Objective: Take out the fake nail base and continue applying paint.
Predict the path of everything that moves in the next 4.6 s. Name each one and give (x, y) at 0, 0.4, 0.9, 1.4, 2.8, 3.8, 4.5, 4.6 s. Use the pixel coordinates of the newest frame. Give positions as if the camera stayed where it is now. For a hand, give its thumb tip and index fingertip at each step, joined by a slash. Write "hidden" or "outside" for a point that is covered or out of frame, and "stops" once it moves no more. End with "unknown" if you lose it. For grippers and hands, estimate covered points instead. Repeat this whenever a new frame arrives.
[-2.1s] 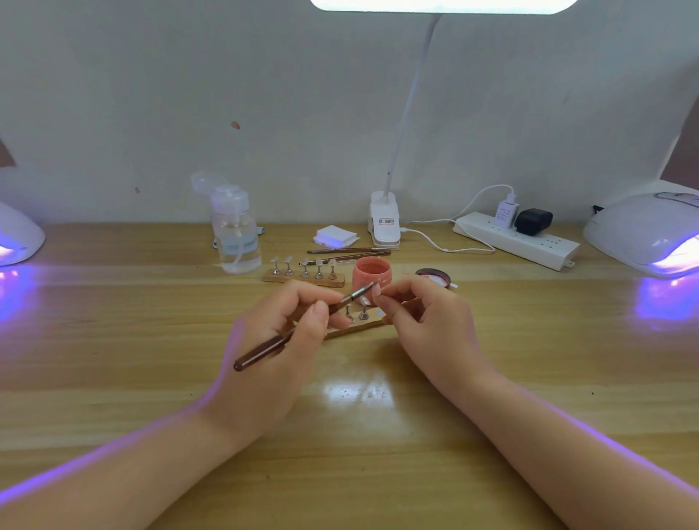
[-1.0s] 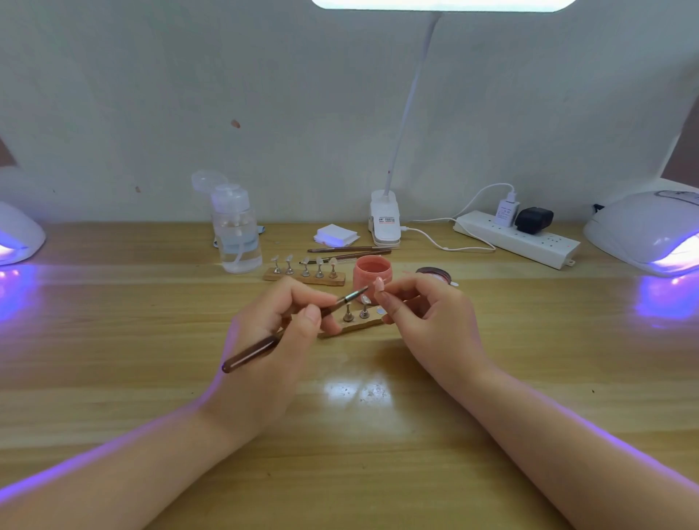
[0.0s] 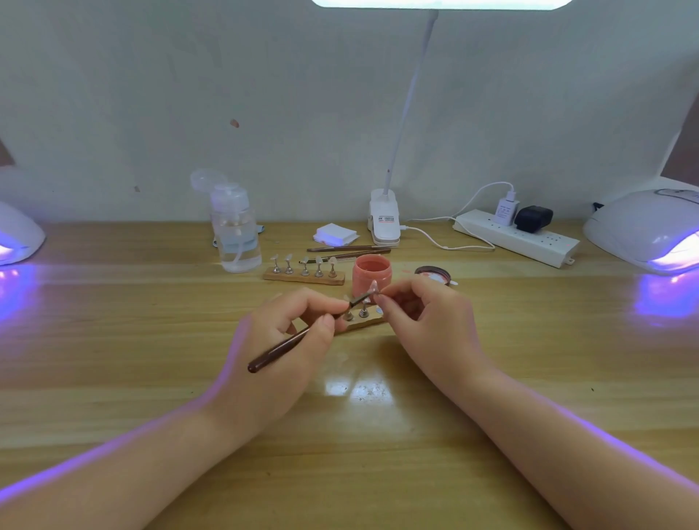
brown-handled nail brush: (312, 330) (303, 326) (318, 325) (313, 326) (329, 216) (289, 228) (288, 253) (298, 285)
left hand: (326, 318)/(351, 308) (325, 308)/(344, 305) (341, 312)/(361, 306) (333, 313)/(346, 299) (346, 213)/(347, 230) (299, 231)/(301, 234) (307, 248)/(310, 246) (324, 276)/(327, 274)

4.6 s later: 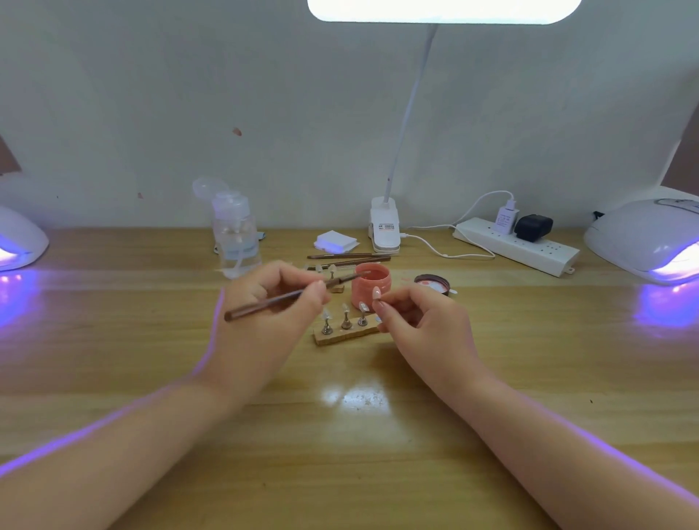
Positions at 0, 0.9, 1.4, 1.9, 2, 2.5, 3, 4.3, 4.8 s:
brown-handled nail brush: (297, 294) (301, 333) (309, 332) (298, 339) (302, 331) (300, 336) (297, 330) (280, 304) (285, 304)
left hand: (323, 285)/(326, 283) (324, 315)/(342, 310) (334, 318)/(350, 308) (323, 322)/(342, 318) (327, 316)/(345, 305) (325, 317)/(341, 314) (318, 314)/(333, 311) (293, 291)/(306, 290) (299, 291)/(312, 289)
right hand: (377, 305)/(375, 305) (375, 306)/(375, 305) (374, 304)/(373, 305) (375, 302)/(376, 301) (375, 303)/(376, 303) (375, 302)/(377, 301) (380, 302)/(380, 298) (385, 311)/(391, 328) (364, 316)/(371, 327)

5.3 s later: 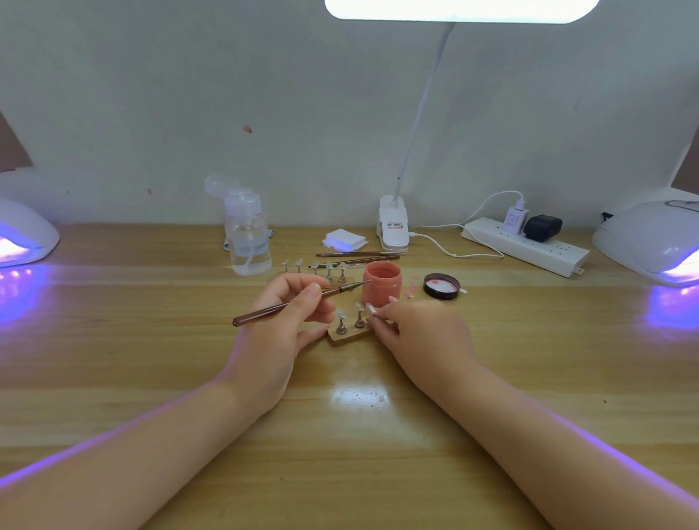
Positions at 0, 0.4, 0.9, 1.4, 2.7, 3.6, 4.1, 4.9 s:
brown-handled nail brush: (299, 303) (308, 311) (322, 251) (378, 236) (320, 251) (318, 326) (312, 336) (315, 332)
fake nail on a metal stand: (372, 311) (384, 312) (381, 317) (380, 319) (382, 315) (385, 309) stops
left hand: (313, 289)/(327, 288) (328, 299)/(338, 302) (341, 240)/(345, 252) (378, 240)/(380, 247) (329, 247)/(335, 253) (341, 309)/(356, 304) (334, 315)/(352, 318) (340, 311)/(355, 311)
right hand: (371, 307)/(378, 321) (379, 315)/(385, 324) (380, 323)/(380, 323) (378, 323)/(376, 326) (379, 319)/(378, 319) (385, 317)/(380, 317) (384, 310)/(382, 317) (383, 309)/(383, 317)

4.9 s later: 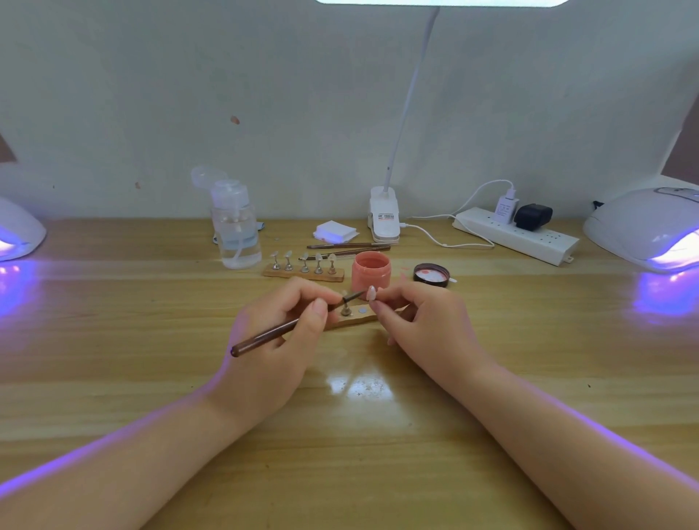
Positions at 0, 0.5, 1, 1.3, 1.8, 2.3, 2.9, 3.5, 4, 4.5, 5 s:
brown-handled nail brush: (300, 321) (310, 318) (305, 329) (312, 325) (327, 216) (348, 223) (306, 228) (290, 285) (309, 331) (297, 334) (289, 310)
left hand: (325, 301)/(340, 301) (328, 304)/(348, 297) (327, 314)/(349, 312) (332, 313)/(353, 306) (338, 216)/(344, 226) (357, 228)/(360, 235) (313, 229)/(320, 233) (304, 268)/(323, 275) (330, 316)/(345, 313) (318, 311)/(333, 317) (312, 289)/(327, 293)

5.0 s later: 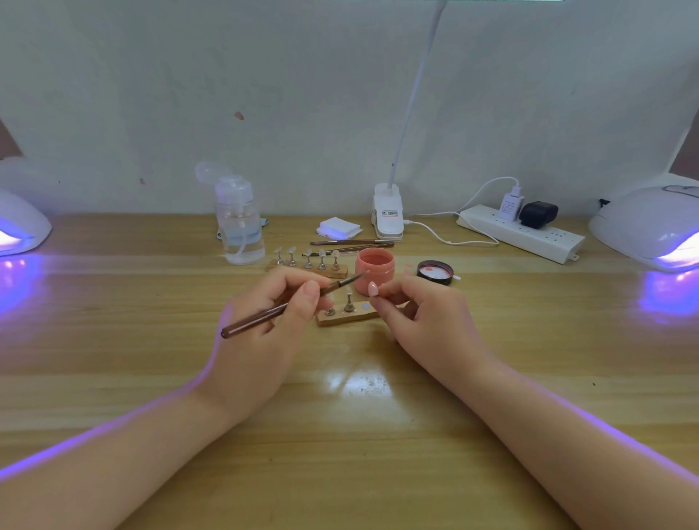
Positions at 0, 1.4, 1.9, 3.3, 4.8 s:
brown-handled nail brush: (293, 305) (294, 321) (297, 260) (305, 233) (313, 316)
left hand: (316, 284)/(331, 288) (318, 302)/(335, 302) (315, 242)/(330, 257) (312, 230)/(320, 233) (335, 300)/(353, 293)

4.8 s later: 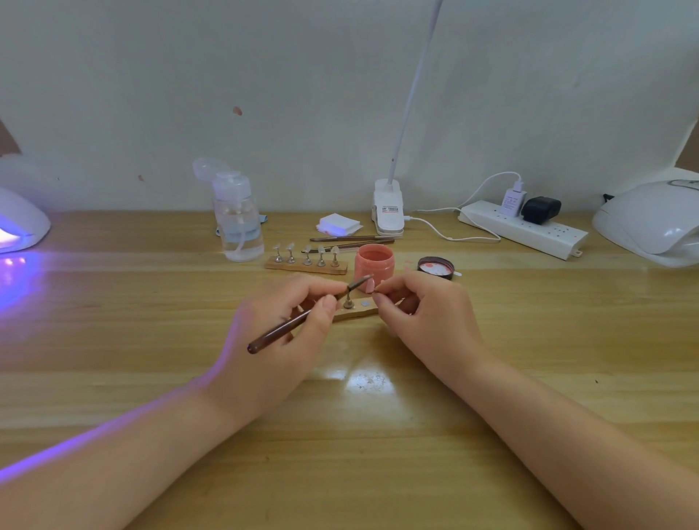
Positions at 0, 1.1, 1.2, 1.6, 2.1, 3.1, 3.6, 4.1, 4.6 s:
brown-handled nail brush: (310, 313) (290, 297) (295, 306) (295, 311) (291, 315) (289, 310) (293, 298) (300, 307) (288, 302)
left hand: (333, 297)/(351, 290) (308, 277)/(330, 280) (310, 288)/(335, 292) (313, 292)/(339, 294) (315, 294)/(335, 298) (306, 292)/(332, 301) (309, 278)/(330, 277) (317, 288)/(339, 291) (312, 282)/(331, 291)

